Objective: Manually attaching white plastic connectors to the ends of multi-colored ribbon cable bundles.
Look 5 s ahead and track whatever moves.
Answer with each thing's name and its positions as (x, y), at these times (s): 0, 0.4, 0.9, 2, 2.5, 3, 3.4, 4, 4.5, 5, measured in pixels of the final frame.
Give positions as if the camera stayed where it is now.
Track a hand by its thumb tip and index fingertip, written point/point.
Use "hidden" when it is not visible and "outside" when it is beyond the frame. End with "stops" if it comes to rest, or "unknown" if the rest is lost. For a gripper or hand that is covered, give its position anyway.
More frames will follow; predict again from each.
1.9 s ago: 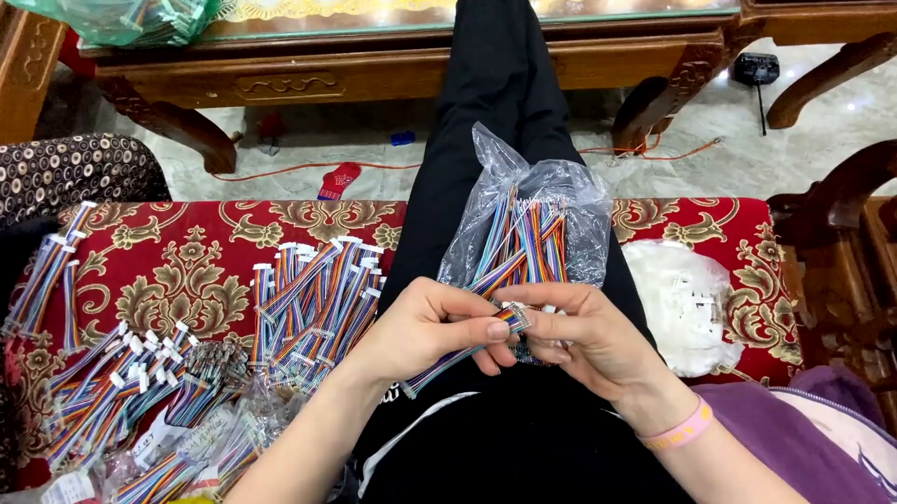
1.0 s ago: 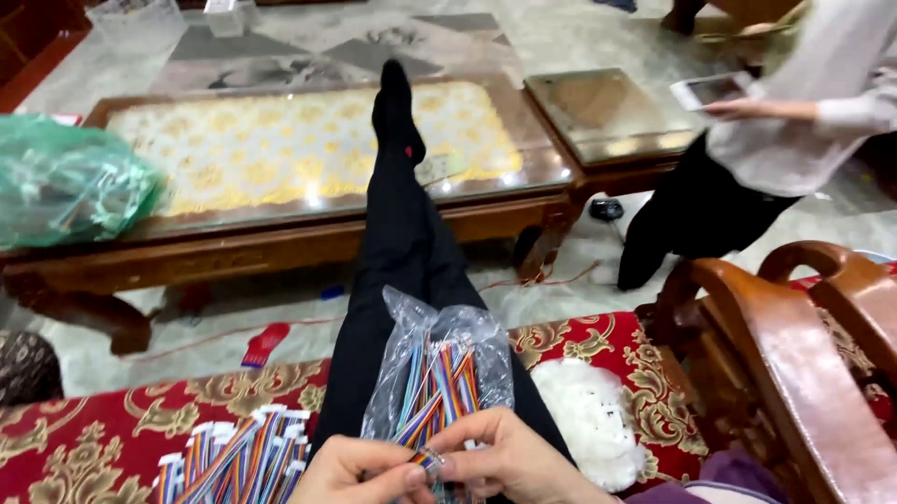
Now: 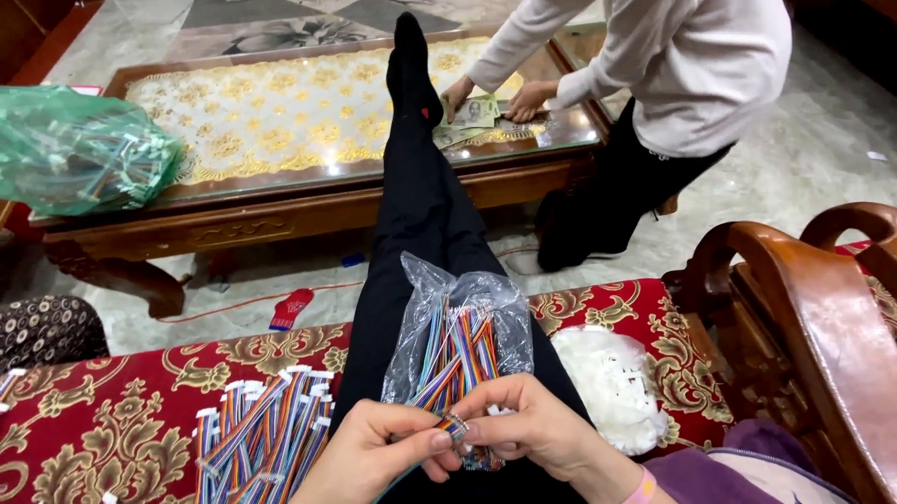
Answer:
rainbow ribbon cable: (443, 428) (448, 431) (403, 471) (388, 466) (389, 467) (385, 468) (383, 468) (384, 472) hidden hidden
left hand: (450, 436)/(462, 454) (454, 441)/(461, 457) (457, 448)/(459, 457) (449, 441)/(452, 451) (446, 442)/(452, 452) (444, 447)/(447, 459) (443, 446)/(444, 457) (450, 441)/(442, 460) (444, 447)/(434, 465) (436, 434)/(426, 458)
right hand: (460, 430)/(455, 422) (461, 435)/(455, 424) (481, 428)/(467, 418) (478, 418)/(462, 409) (478, 422)/(461, 408) (477, 430)/(461, 414) (470, 429)/(461, 413) (455, 427)/(465, 431) (444, 432)/(450, 428) (457, 416)/(469, 417)

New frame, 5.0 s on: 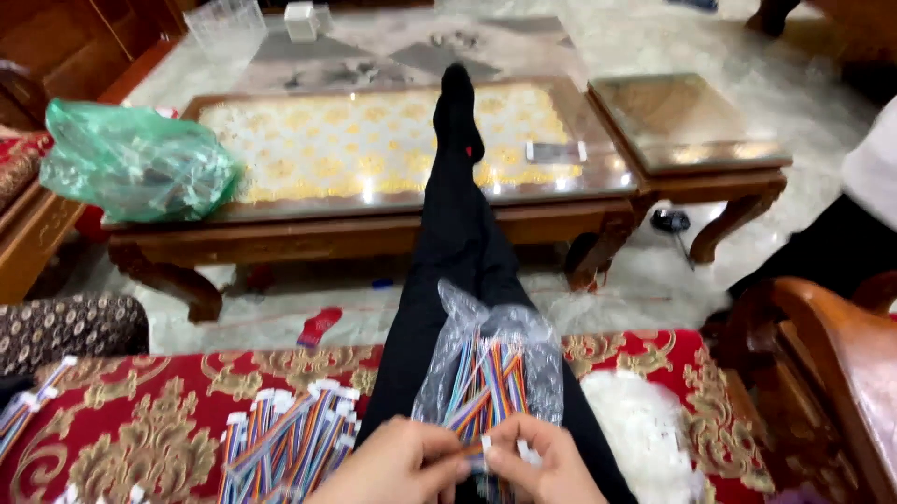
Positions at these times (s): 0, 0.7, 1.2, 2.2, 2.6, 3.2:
rainbow ribbon cable: hidden (459, 462) (419, 450) (422, 434) (416, 441) (434, 449)
left hand: (465, 465)/(453, 488) (457, 455)/(467, 471) (472, 454)/(475, 453) (468, 436)/(467, 433) (466, 440)/(467, 436) (463, 448)/(463, 457)
right hand: (484, 450)/(496, 452) (491, 453)/(487, 451) (498, 434)/(492, 433) (500, 430)/(491, 428) (498, 435)/(488, 432) (492, 445)/(485, 436)

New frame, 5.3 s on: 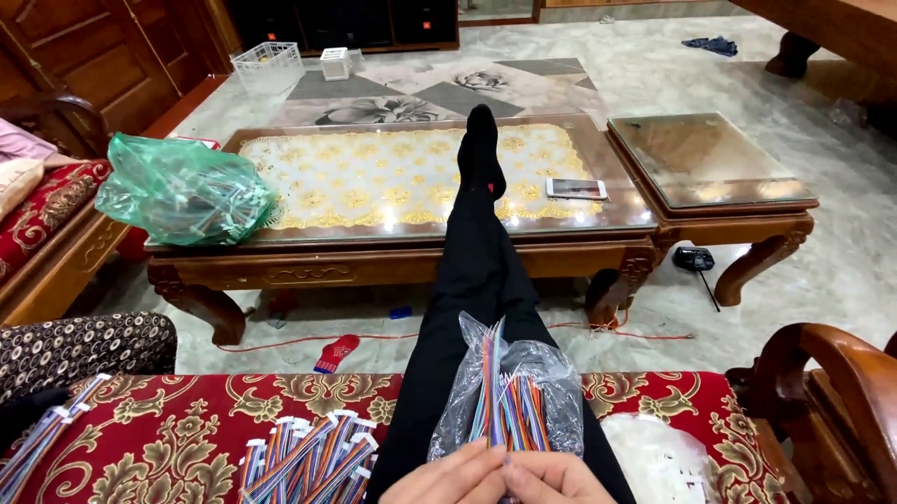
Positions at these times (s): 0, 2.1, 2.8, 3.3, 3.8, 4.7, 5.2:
rainbow ribbon cable: (492, 392) (431, 479) (480, 500) (527, 471) (510, 450) (465, 456) (448, 436)
left hand: outside/(515, 473) (447, 435)/(463, 440) (303, 295)/(230, 221) (379, 268)/(361, 209) (526, 459)/(535, 482) (478, 419)/(493, 426) (444, 416)/(457, 396)
right hand: (504, 470)/(476, 483) (487, 472)/outside (541, 428)/(535, 439) (556, 413)/(556, 432) (523, 427)/(518, 437) (505, 450)/(479, 433) outside

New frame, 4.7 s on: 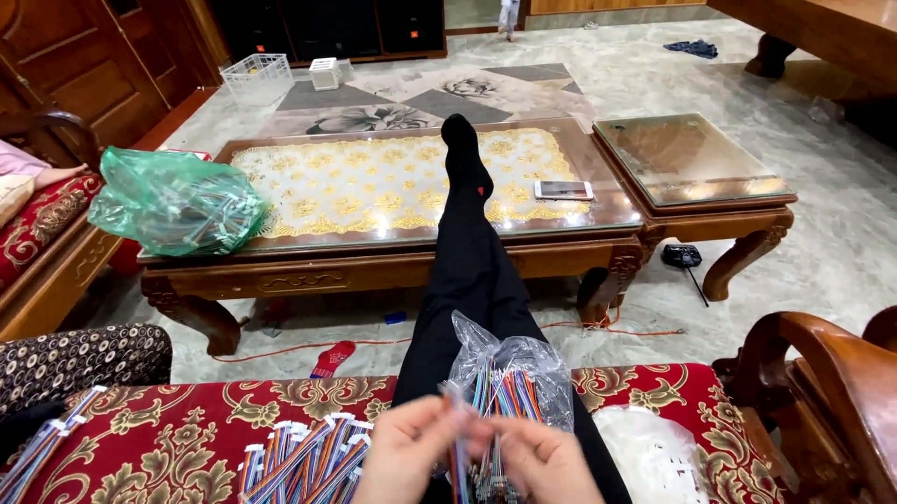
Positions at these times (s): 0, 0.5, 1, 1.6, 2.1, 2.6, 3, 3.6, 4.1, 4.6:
rainbow ribbon cable: (458, 451) (442, 431) (453, 412) (449, 412) (443, 458) (477, 494) (480, 476) (468, 488) outside (469, 501)
left hand: (469, 413)/(484, 420) (437, 412)/(450, 392) (461, 425)/(480, 427) (467, 424)/(477, 427) (435, 393)/(450, 393) (504, 465)/(510, 484) (504, 456)/(514, 468) (503, 461)/(512, 466) (506, 453)/(516, 464) (504, 453)/(516, 471)
right hand: (497, 445)/(472, 429) outside (472, 492)/outside (459, 487)/outside outside (497, 432)/(495, 444) (505, 414)/(495, 440) (512, 417)/(537, 482) (512, 411)/(522, 473) (509, 414)/(498, 452)

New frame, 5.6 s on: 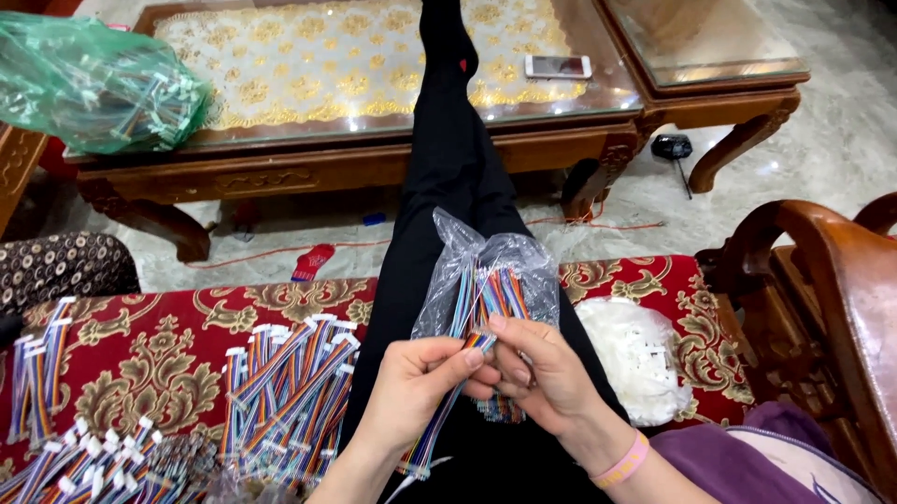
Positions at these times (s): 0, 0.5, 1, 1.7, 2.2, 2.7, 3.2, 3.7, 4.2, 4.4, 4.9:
rainbow ribbon cable: (447, 403) (439, 409) (439, 411) (443, 382) (467, 363) (479, 392) (432, 421) (434, 430) (419, 404) (418, 404) (410, 406)
white plastic connector: hidden hidden hidden hidden (469, 348) (476, 375) (484, 383) (481, 384) (496, 368) stops
left hand: (481, 354)/(493, 368) (484, 355)/(494, 369) (478, 350)/(489, 364) (470, 357)/(480, 377) (470, 369)/(482, 372) (475, 399)/(485, 404) (474, 403)/(481, 415) (484, 414)/(491, 423) (479, 389)/(482, 394) (475, 390)/(481, 396) (471, 391)/(475, 402)
right hand: (492, 318)/(526, 372) (481, 323)/(479, 346) (480, 320)/(498, 353) (484, 347)/(461, 321) (481, 355)/(466, 345) (482, 374)/(467, 376) (490, 383)/(471, 380) (484, 391)/(476, 385) (507, 372)/(491, 361) stops

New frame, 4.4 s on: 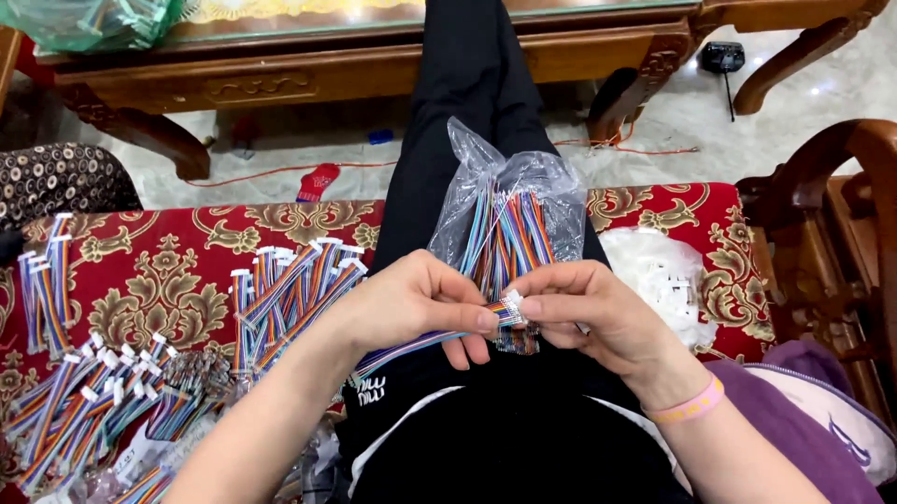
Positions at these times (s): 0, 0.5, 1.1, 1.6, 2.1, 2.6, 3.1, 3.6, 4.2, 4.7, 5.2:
rainbow ribbon cable: (429, 339) (420, 340) (413, 343) (413, 344) (411, 349) (412, 352) (407, 349) (423, 344) (458, 328) (449, 311) (448, 320)
white plastic connector: (513, 302) (511, 308) (507, 316) (505, 314) (498, 318) (496, 322) (486, 325) (484, 323) (483, 322) (485, 306) (485, 314)
left hand: (493, 328)/(498, 333) (488, 329)/(492, 340) (482, 336)/(487, 345) (480, 337)/(485, 345) (475, 338)/(479, 351) (475, 340)/(478, 349) (470, 342)/(475, 349) (472, 338)/(479, 341) (462, 325)/(472, 343) (454, 311)/(453, 328) (461, 322)/(459, 341)
right hand: (526, 310)/(512, 297) (524, 314)/(511, 298) (520, 320)/(506, 306) (515, 318)/(502, 303) (506, 324)/(496, 307) (502, 327)/(494, 314) (487, 330)/(481, 319) (487, 328)/(475, 319) (483, 324)/(474, 317) (486, 307)/(482, 298) (487, 314)/(481, 304)

